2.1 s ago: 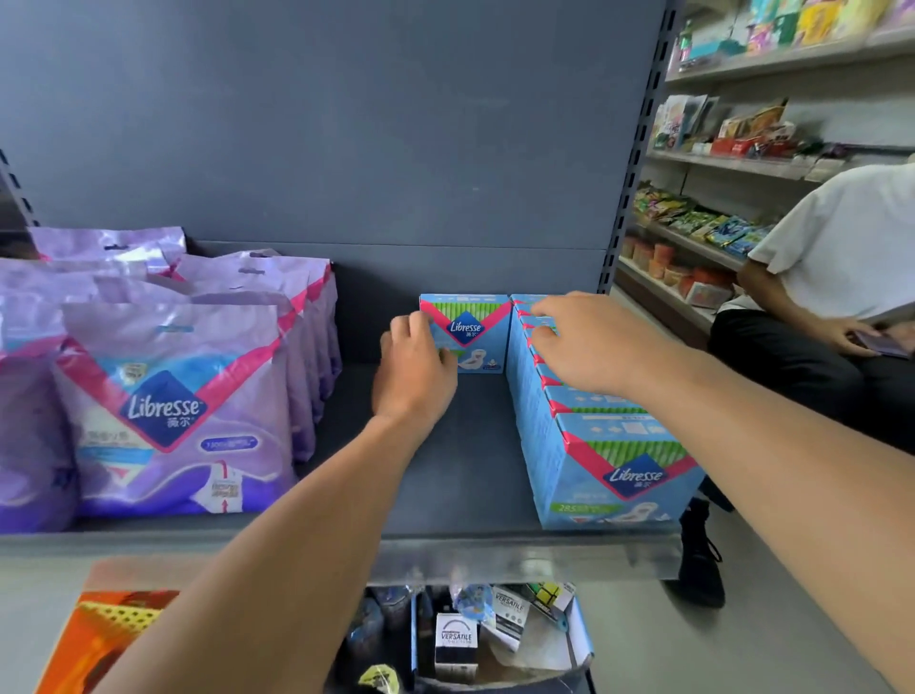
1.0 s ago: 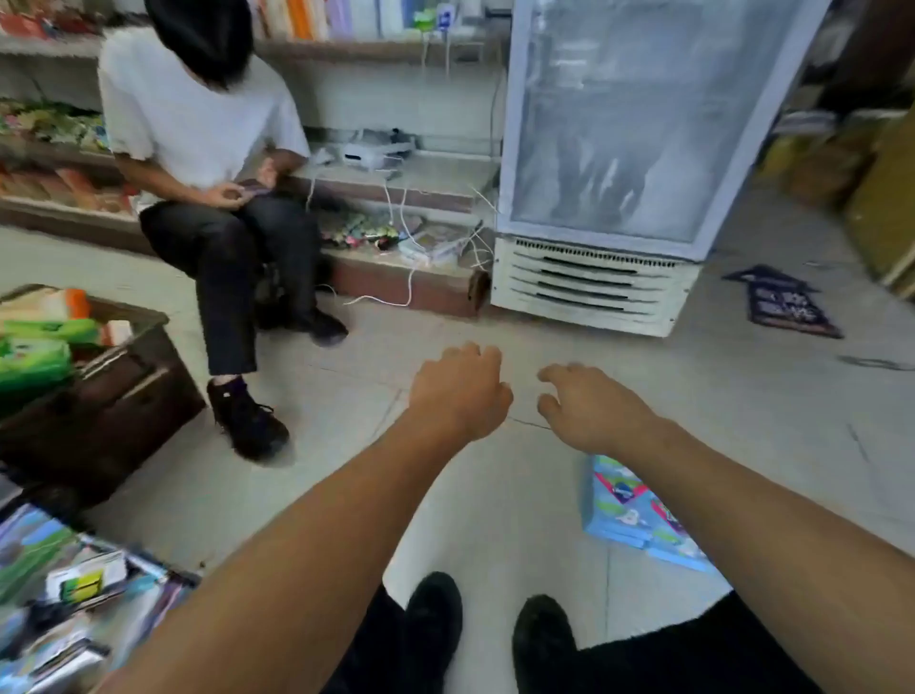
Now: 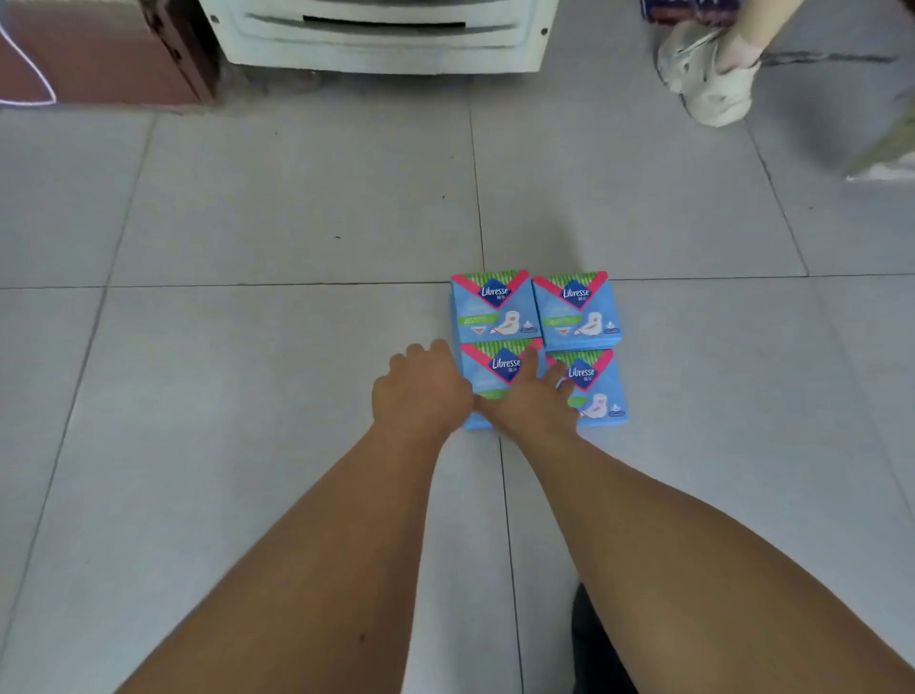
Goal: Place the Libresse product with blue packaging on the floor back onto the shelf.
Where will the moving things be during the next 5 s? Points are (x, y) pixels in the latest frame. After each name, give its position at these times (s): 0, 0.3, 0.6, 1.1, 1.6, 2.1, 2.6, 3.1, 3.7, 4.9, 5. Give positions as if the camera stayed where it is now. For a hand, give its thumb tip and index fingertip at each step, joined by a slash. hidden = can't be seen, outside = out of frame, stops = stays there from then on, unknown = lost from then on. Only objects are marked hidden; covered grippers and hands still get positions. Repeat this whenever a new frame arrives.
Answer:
blue Libresse pack: (502, 375) (502, 384) (456, 378) outside hidden hidden hidden hidden hidden hidden hidden
left hand: (453, 373)/(437, 355) (463, 386)/(445, 369) (443, 379)/(393, 355) unknown
right hand: (467, 395)/(537, 345) (468, 410)/(532, 363) (409, 438)/(487, 345) unknown

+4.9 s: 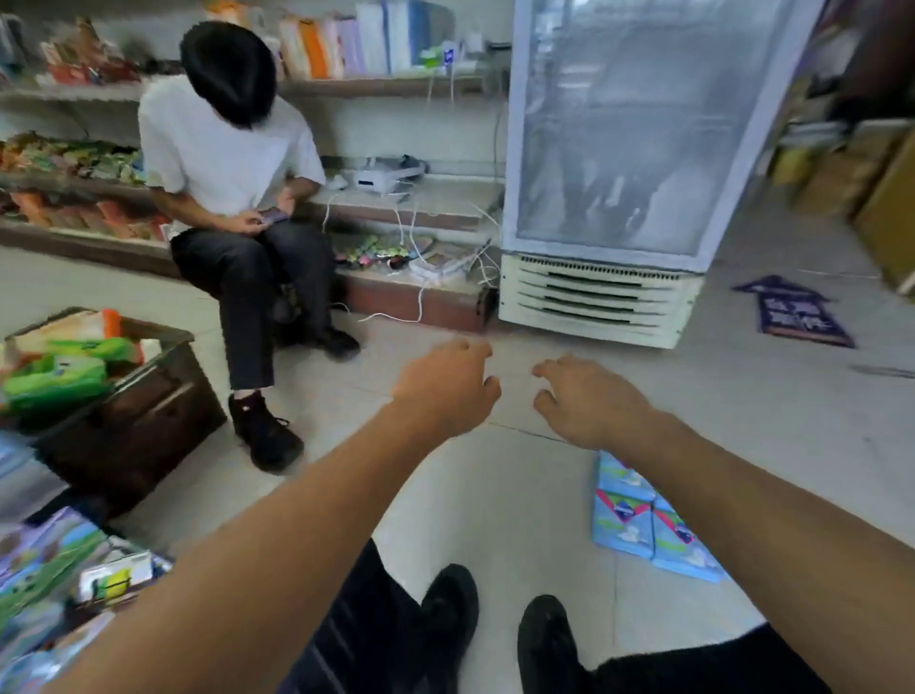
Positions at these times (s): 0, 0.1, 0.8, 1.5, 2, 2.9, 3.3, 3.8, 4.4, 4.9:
blue Libresse pack: (686, 545) (686, 545) (686, 545) (707, 570) (646, 447) (135, 372) outside outside outside outside
left hand: (495, 369)/(486, 338) (552, 387)/(542, 362) (632, 508)/(629, 499) (647, 535)/(641, 523) (632, 452)/(609, 441) (87, 399)/(30, 351) outside outside outside outside
right hand: (535, 389)/(531, 366) (594, 409)/(593, 386) (667, 543)/(703, 531) (675, 582)/(728, 567) (614, 474)/(665, 439) (187, 355)/(188, 314) outside outside outside outside

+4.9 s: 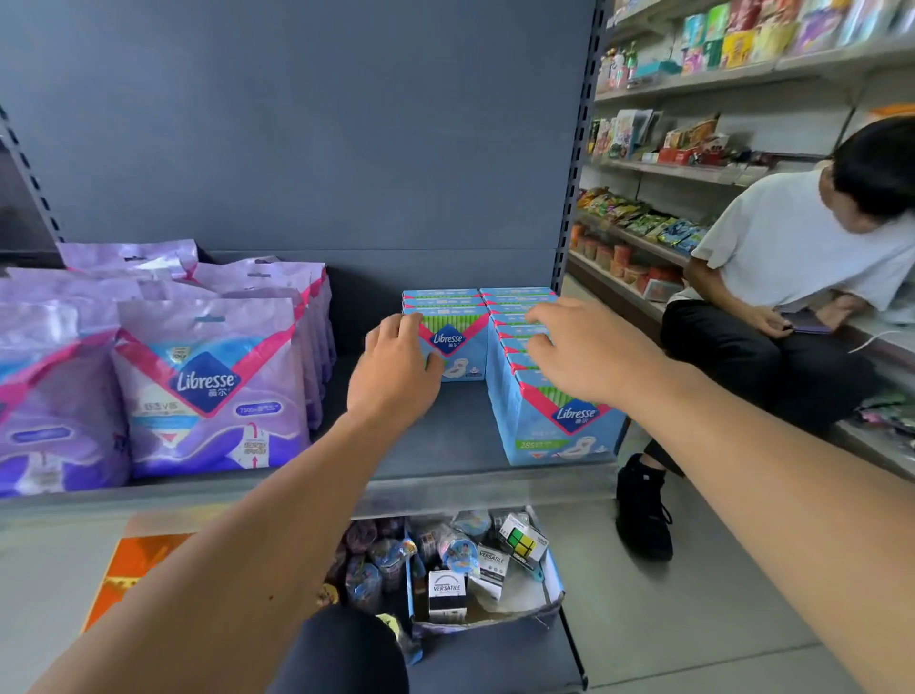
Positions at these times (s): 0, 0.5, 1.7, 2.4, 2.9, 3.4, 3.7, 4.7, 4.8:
blue Libresse pack: hidden hidden outside outside outside (894, 517) (594, 420) (450, 357) (451, 356)
left hand: (431, 351)/(416, 315) (818, 447)/(793, 375) outside outside outside (838, 506)/(795, 421) (548, 417)/(524, 358) (419, 365)/(404, 335) (418, 364)/(406, 337)
right hand: (537, 331)/(536, 324) (870, 475)/(833, 420) outside outside outside outside (652, 433)/(664, 379) (513, 296)/(506, 302) (512, 294)/(505, 298)

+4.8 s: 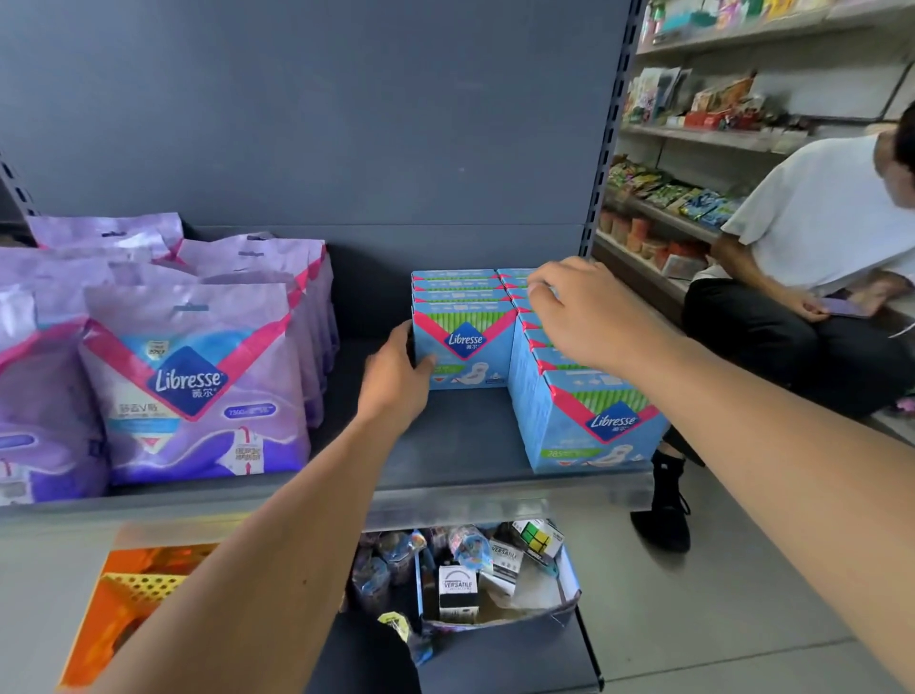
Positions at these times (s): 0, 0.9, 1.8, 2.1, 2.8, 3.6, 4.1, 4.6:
left hand: (428, 355)/(415, 326) (666, 385)/(627, 328) unknown
right hand: (536, 280)/(527, 284) (713, 382)/(687, 348) unknown

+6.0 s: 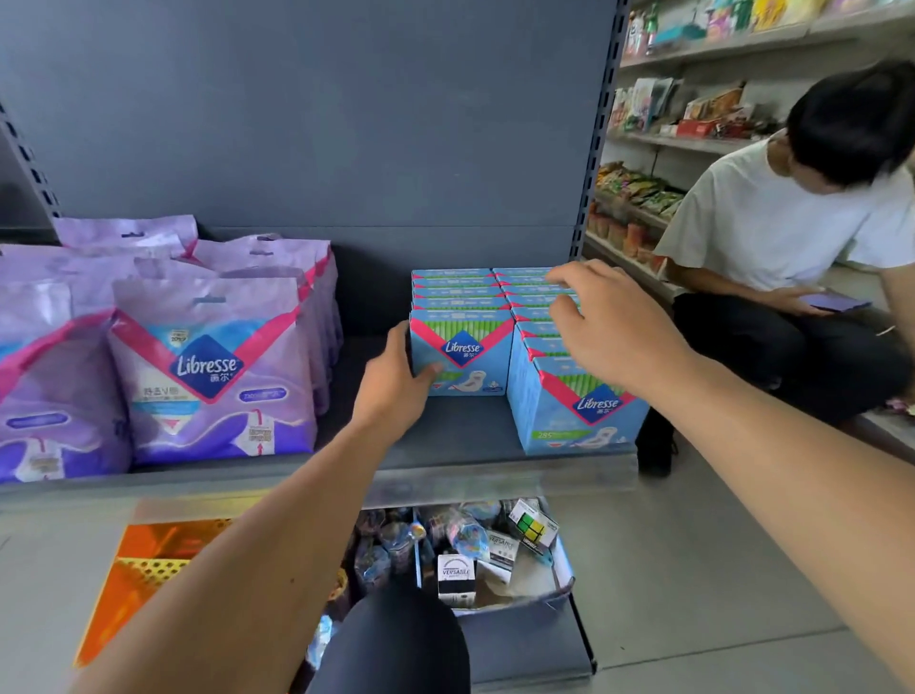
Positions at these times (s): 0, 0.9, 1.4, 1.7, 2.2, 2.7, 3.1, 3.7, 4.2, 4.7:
blue Libresse pack: (462, 353) (481, 372) stops
blue Libresse pack: outside outside outside outside outside outside outside outside outside (814, 510)
left hand: (435, 363)/(411, 325) (424, 363)/(392, 323) (658, 382)/(630, 335) outside outside outside outside outside outside (764, 472)/(707, 391)
right hand: (562, 291)/(550, 273) (542, 321)/(531, 301) (702, 398)/(682, 356) outside outside outside outside outside outside (851, 506)/(886, 438)

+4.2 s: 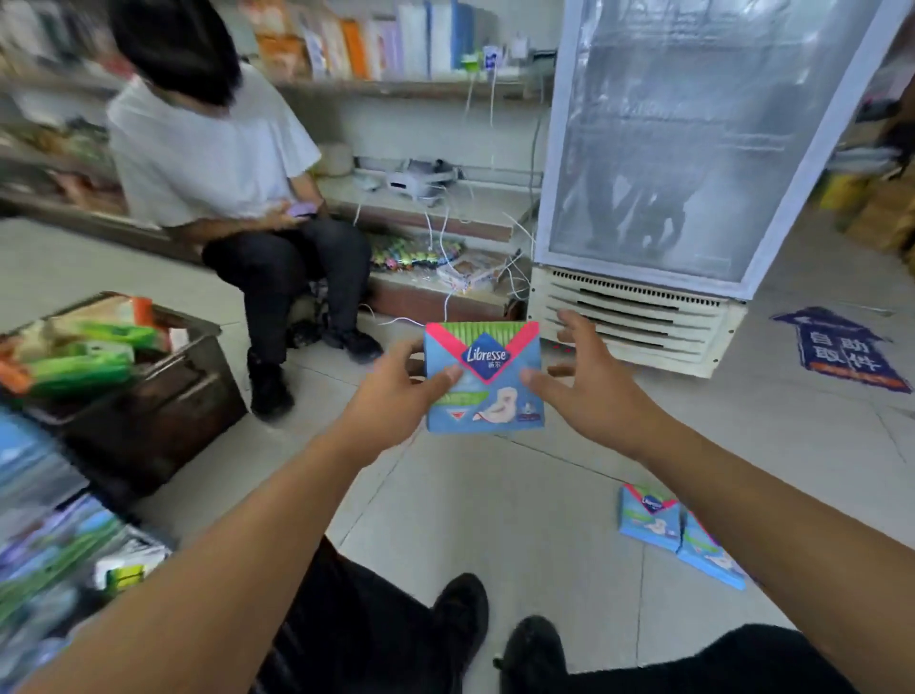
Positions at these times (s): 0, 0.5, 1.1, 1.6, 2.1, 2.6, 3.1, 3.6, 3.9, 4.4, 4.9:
blue Libresse pack: (485, 376) outside outside outside outside outside outside hidden hidden hidden hidden
blue Libresse pack: (650, 517) (650, 517) (650, 517) (650, 517) (650, 517) (650, 517) (650, 517) (650, 517) (650, 517) (650, 517) (635, 491)
left hand: (458, 371)/(448, 353) outside outside outside outside outside (121, 339)/(97, 287) (593, 365)/(580, 332) (654, 434)/(643, 411) (619, 491)/(614, 477) (623, 480)/(599, 464)
right hand: (523, 373)/(549, 312) (58, 406)/(73, 329) outside outside outside outside (168, 349)/(154, 290) (630, 391)/(627, 352) (706, 474)/(709, 438) (650, 530)/(652, 480) (637, 520)/(631, 464)

